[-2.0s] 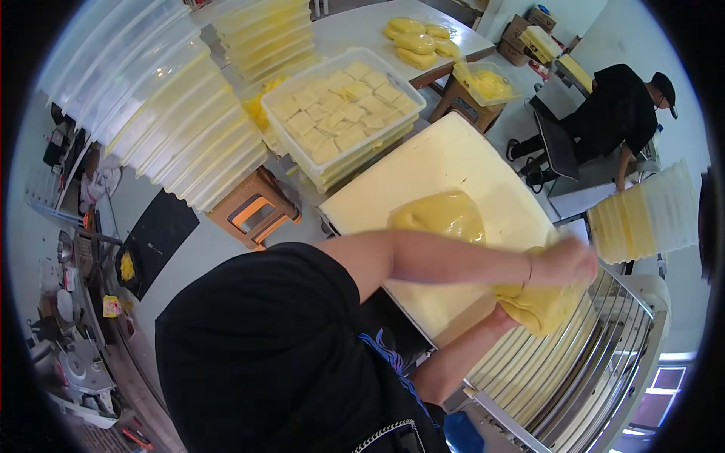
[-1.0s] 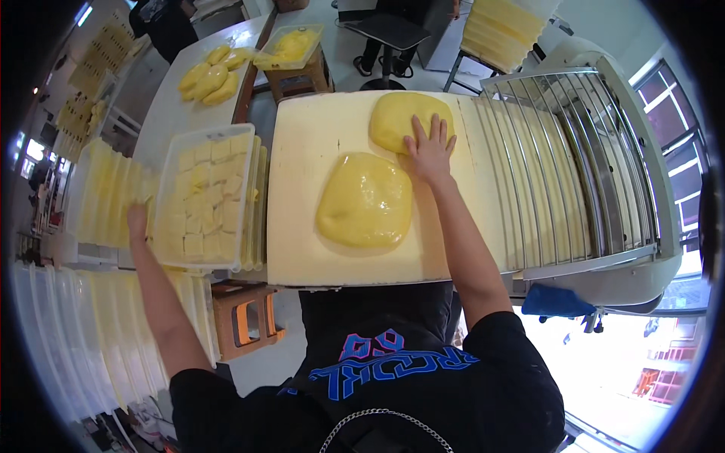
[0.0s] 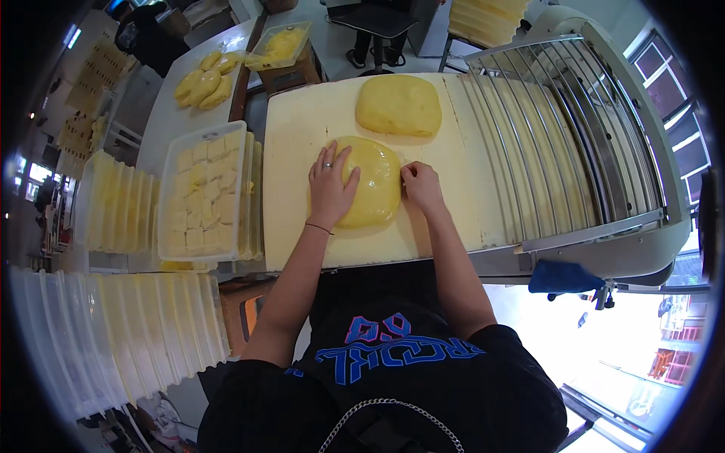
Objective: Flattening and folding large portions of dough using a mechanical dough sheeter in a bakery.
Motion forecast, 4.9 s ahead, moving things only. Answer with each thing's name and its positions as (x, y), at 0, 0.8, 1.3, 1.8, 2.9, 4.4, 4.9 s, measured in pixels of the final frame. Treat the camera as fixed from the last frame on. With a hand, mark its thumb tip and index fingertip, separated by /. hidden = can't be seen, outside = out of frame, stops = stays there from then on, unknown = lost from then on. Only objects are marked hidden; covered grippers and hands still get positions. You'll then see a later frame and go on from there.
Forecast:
yellow dough slab: (360, 182) (361, 177) (359, 181) (383, 197) (387, 199) (521, 149) (420, 147)
clear plastic wrap: (367, 181) (366, 174) (360, 176) (389, 191) (459, 195) (308, 240) (253, 239)
left hand: (355, 172)/(347, 151) (372, 206)/(347, 170) (347, 180)/(349, 170) (343, 169)/(340, 160) (362, 163)/(351, 156) (344, 132)/(360, 156) outside
right hand: (405, 171)/(404, 173) (394, 172)/(403, 196) (347, 162)/(360, 161) (404, 197)/(402, 181) (522, 182)/(518, 190) (554, 154)/(531, 122) (490, 128)/(464, 87)

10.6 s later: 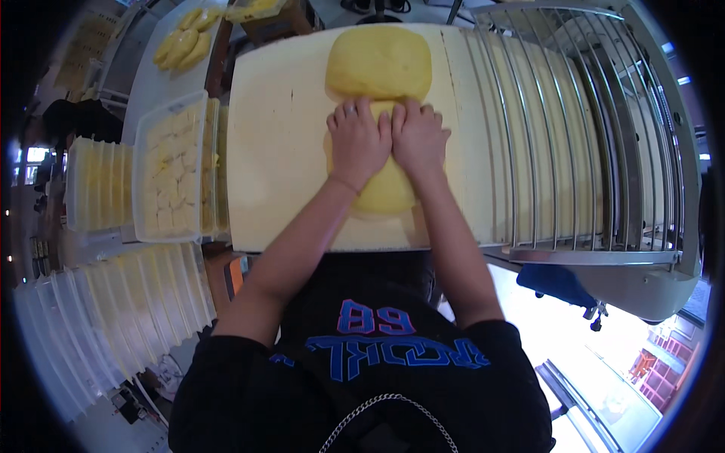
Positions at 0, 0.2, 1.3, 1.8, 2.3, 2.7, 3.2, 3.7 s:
yellow dough slab: (383, 162) (379, 168) (388, 146) (385, 151) (387, 152) (365, 168) (376, 161) (379, 156)
left hand: (385, 119)/(369, 104) (380, 124)/(365, 110) (297, 117)/(279, 103) (298, 112)/(281, 98) (291, 108)/(274, 94) (294, 124)/(279, 112) (396, 126)/(389, 95) (389, 135)/(383, 105)

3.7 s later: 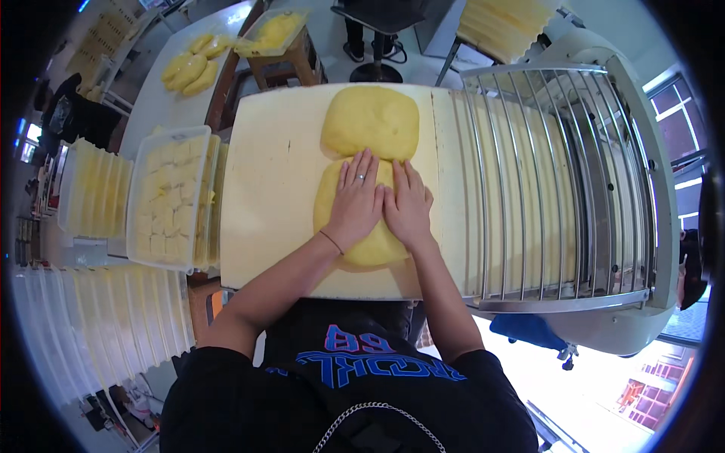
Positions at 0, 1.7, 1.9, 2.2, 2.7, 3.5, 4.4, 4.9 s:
yellow dough slab: (372, 122) (372, 122) (372, 122) (377, 129) (373, 128) (367, 130) (348, 131) (348, 131)
left hand: (378, 193)/(376, 165) (278, 131)/(264, 121) (275, 131)/(262, 120) (282, 130)/(269, 119) (270, 133)/(257, 122) (272, 139)/(261, 127) unknown
right hand: (387, 194)/(395, 170) (420, 11)/(422, 3) unknown

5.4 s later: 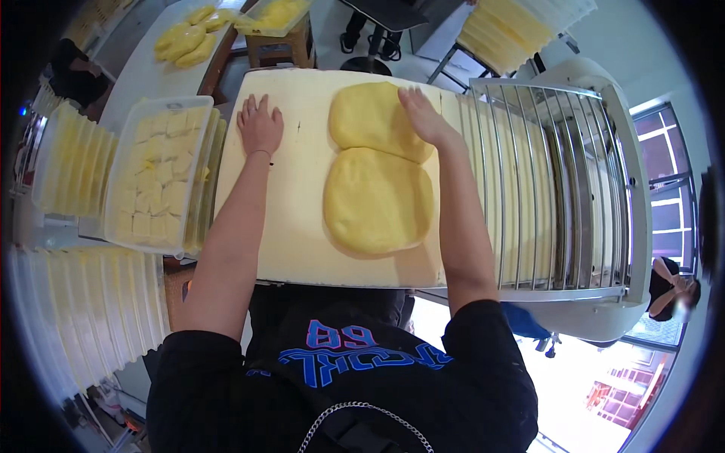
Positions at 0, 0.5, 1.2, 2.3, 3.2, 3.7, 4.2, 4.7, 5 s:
yellow dough slab: (379, 120) (395, 119) stops
left hand: (276, 110)/(266, 96) (275, 108)/(266, 94) (277, 101)/(269, 90) (273, 138)/(265, 125) (275, 143)/(269, 128) (278, 154)/(272, 137) (284, 154)/(275, 135) (285, 149)/(276, 132) unknown
right hand: (399, 101)/(409, 86) (361, 164)/(379, 139) (522, 247)/(504, 217) (499, 321)/(495, 317) (508, 325)/(501, 323) (492, 318)/(484, 318) (498, 328)/(489, 330) (497, 329)/(488, 329) (486, 315)/(478, 316)

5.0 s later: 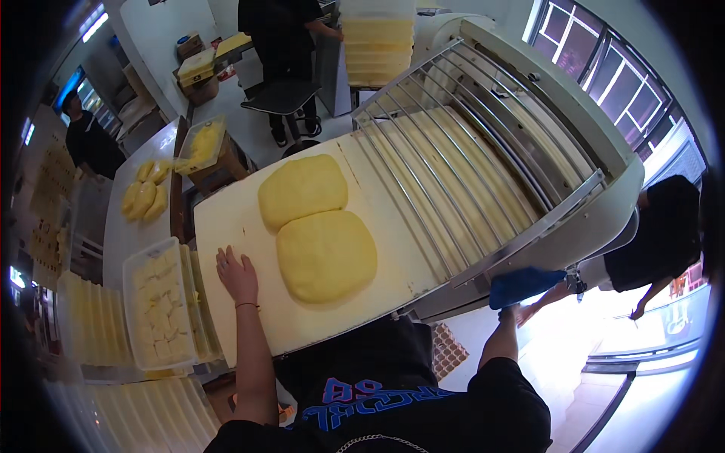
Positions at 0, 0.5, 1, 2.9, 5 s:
right hand: (513, 294)/(507, 300) (540, 294)/(531, 296) (517, 301)/(514, 305) (515, 295)/(509, 303) (513, 295)/(508, 303)

